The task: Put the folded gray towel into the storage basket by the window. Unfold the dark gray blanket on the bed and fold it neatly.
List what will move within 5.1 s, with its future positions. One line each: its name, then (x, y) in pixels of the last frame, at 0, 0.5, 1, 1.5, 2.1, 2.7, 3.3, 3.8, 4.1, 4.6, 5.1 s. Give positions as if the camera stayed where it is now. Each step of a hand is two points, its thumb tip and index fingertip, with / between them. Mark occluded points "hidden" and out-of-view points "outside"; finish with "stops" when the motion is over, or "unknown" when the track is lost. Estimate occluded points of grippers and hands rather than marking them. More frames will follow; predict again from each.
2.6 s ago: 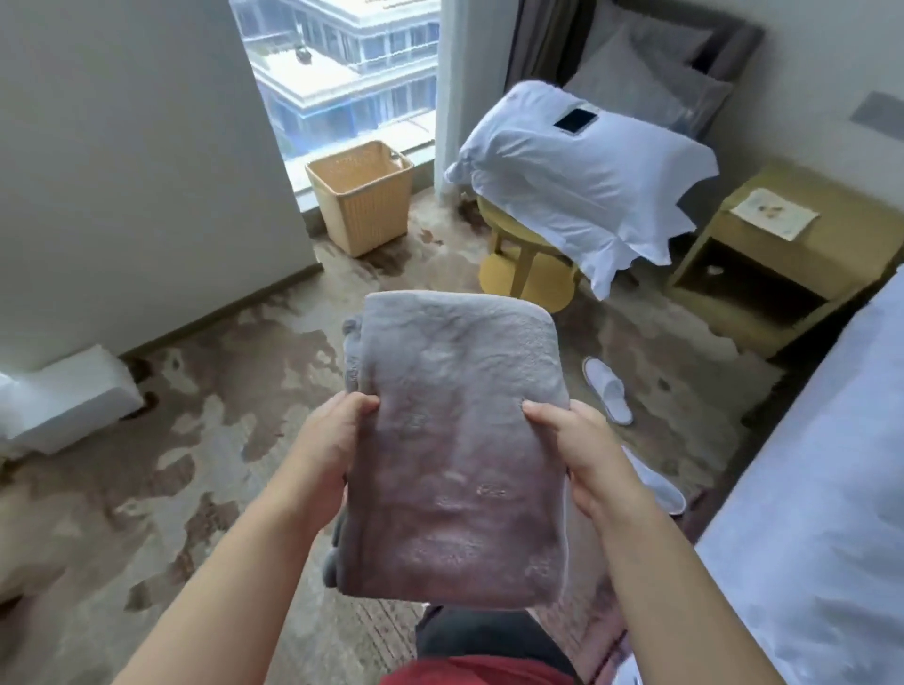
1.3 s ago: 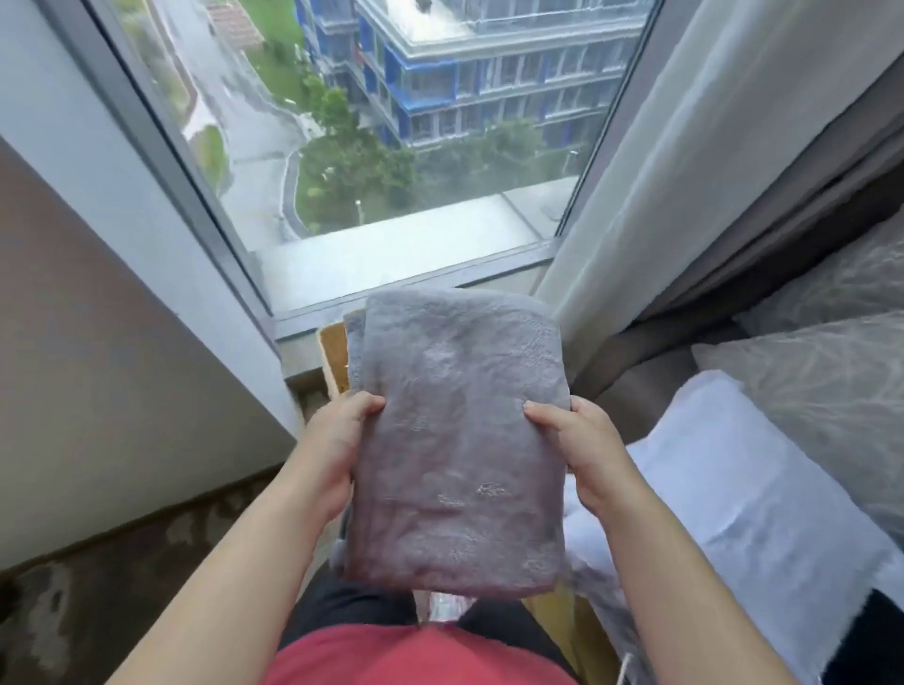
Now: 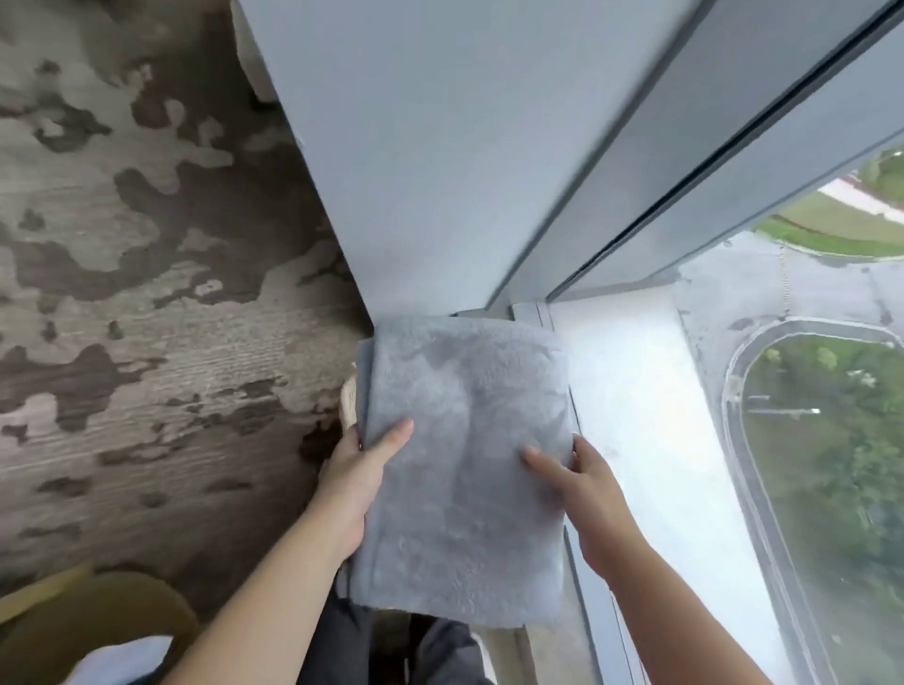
folded gray towel: (463, 469) (438, 465) (425, 443) (430, 437) (429, 450) (423, 460) (423, 460) (423, 460) (423, 460) hidden hidden
left hand: (417, 419)/(404, 414) (409, 442)/(403, 443) (393, 440)/(390, 437) (420, 437)/(412, 413) (414, 437)/(402, 417) (390, 481)/(392, 486) (192, 405)/(196, 456) outside outside outside outside
right hand: (521, 453)/(532, 441) (451, 458)/(468, 440) (446, 439)/(455, 422) (443, 428)/(450, 406) (442, 428)/(447, 408) (452, 514)/(450, 516) (550, 525)/(539, 590) (275, 479)/(291, 542) (69, 384)/(55, 436) outside outside

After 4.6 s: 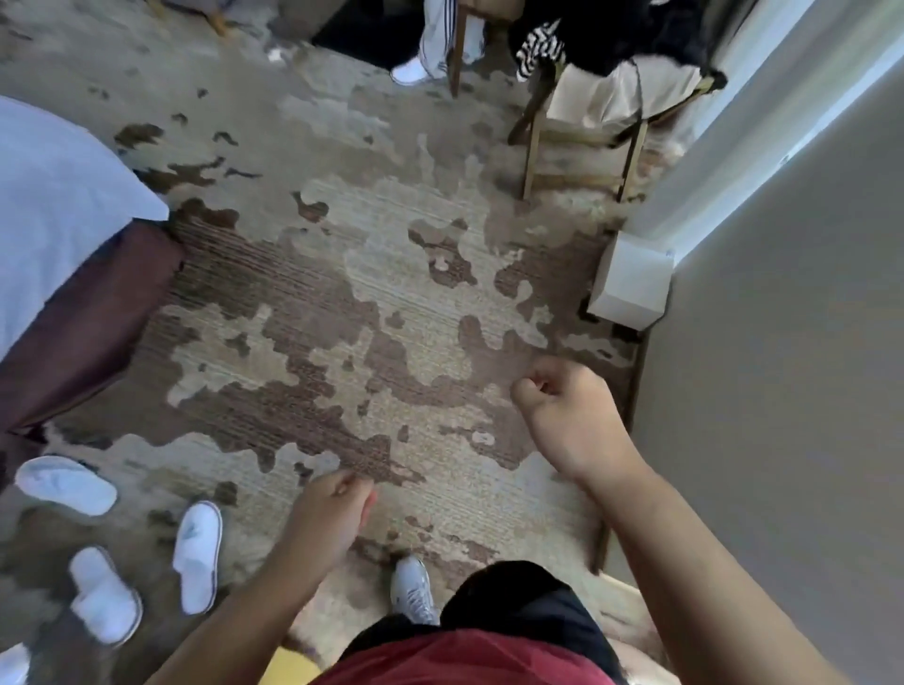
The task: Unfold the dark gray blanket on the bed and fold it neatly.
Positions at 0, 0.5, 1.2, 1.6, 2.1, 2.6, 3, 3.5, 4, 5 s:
left hand: (369, 478)/(369, 510) (334, 108)/(344, 115) outside outside outside outside outside outside outside outside
right hand: (520, 380)/(534, 408) (475, 158)/(488, 153) outside outside outside outside outside outside outside outside

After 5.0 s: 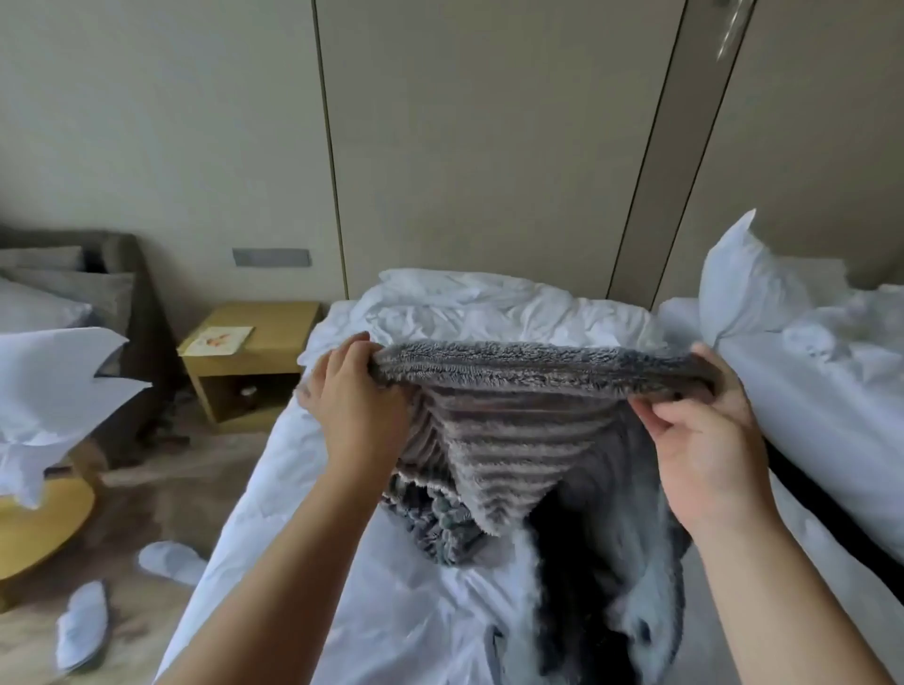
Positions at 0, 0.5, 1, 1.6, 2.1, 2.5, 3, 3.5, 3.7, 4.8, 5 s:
dark gray ribbed blanket: (530, 466) (522, 496) (493, 468) (511, 497) (507, 505) (506, 529) (498, 535) (499, 568) (503, 649) (510, 234) (475, 373)
left hand: (384, 376)/(384, 351) (481, 381)/(477, 410) (604, 575)/(608, 538) (497, 433)/(500, 411) (399, 610)/(411, 612) (397, 635)/(396, 635) (462, 590)/(470, 546) (462, 603)/(461, 602) outside (317, 103)/(354, 91) (352, 340)/(368, 334)
right hand: (655, 409)/(680, 353) (608, 442)/(609, 463) (556, 445)/(555, 441) (549, 618)/(549, 620) (596, 582)/(596, 575) outside (505, 589)/(517, 549) (510, 614)/(518, 613) outside (717, 99)/(695, 64) (604, 377)/(582, 371)

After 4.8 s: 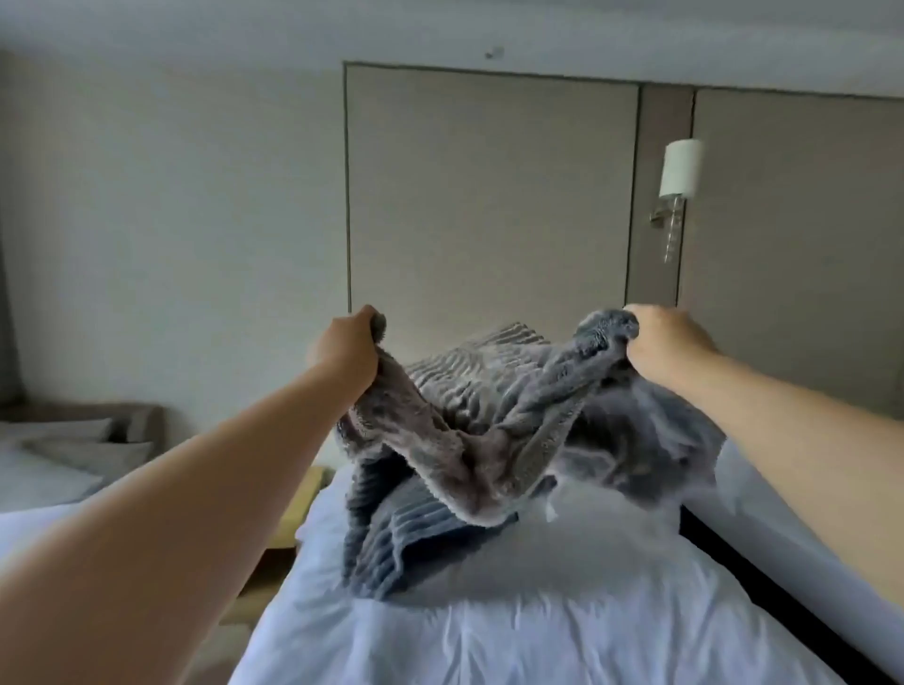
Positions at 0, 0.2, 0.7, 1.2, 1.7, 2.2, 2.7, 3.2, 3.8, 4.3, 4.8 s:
dark gray ribbed blanket: (501, 417) (477, 554) outside outside outside outside outside outside outside outside outside
left hand: (348, 346)/(374, 336) (357, 529)/(373, 521) outside outside outside outside outside outside outside outside outside
right hand: (638, 335)/(619, 310) (597, 565)/(576, 558) outside outside outside outside outside outside outside outside outside

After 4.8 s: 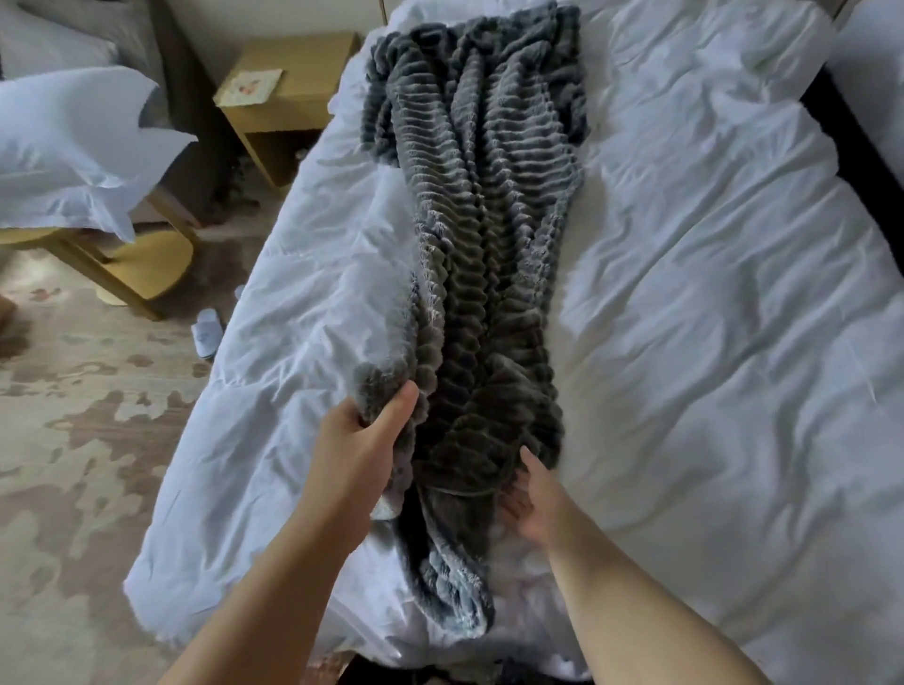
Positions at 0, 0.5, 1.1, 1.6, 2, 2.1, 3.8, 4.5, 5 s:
dark gray ribbed blanket: (473, 282) (447, 275) (452, 237) (636, 112) (550, 156) (548, 156) hidden hidden (449, 289)
left hand: (413, 380)/(423, 378) (403, 330)/(406, 358) (406, 298)/(417, 325) outside (577, 129)/(559, 200) (564, 111)/(550, 188) unknown
right hand: (517, 448)/(496, 464) (546, 432)/(537, 421) (650, 352)/(595, 341) outside (880, 44)/(889, 22) outside unknown

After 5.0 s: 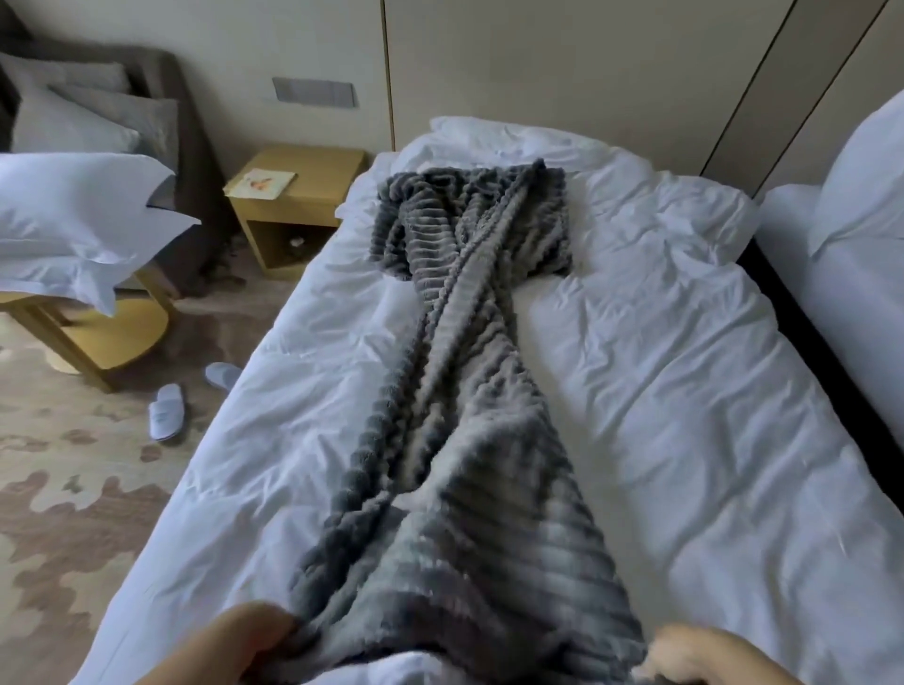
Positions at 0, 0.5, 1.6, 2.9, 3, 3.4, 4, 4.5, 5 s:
dark gray ribbed blanket: (466, 424) (467, 383) (529, 120) (502, 421) (504, 425) (510, 415) (504, 373) (489, 345) (498, 364)
left hand: (299, 600)/(288, 603) (340, 455)/(352, 435) outside (344, 561)/(325, 571) (363, 575)/(359, 580) (420, 578)/(420, 562) (455, 447)/(461, 458) (403, 454)/(415, 416) (363, 479)/(379, 444)
right hand: (609, 640)/(626, 636) (591, 435)/(602, 432) outside (664, 673)/(675, 678) outside/(626, 684) (416, 470)/(416, 483) (457, 443)/(435, 435) (441, 364)/(427, 352) (441, 467)/(407, 446)

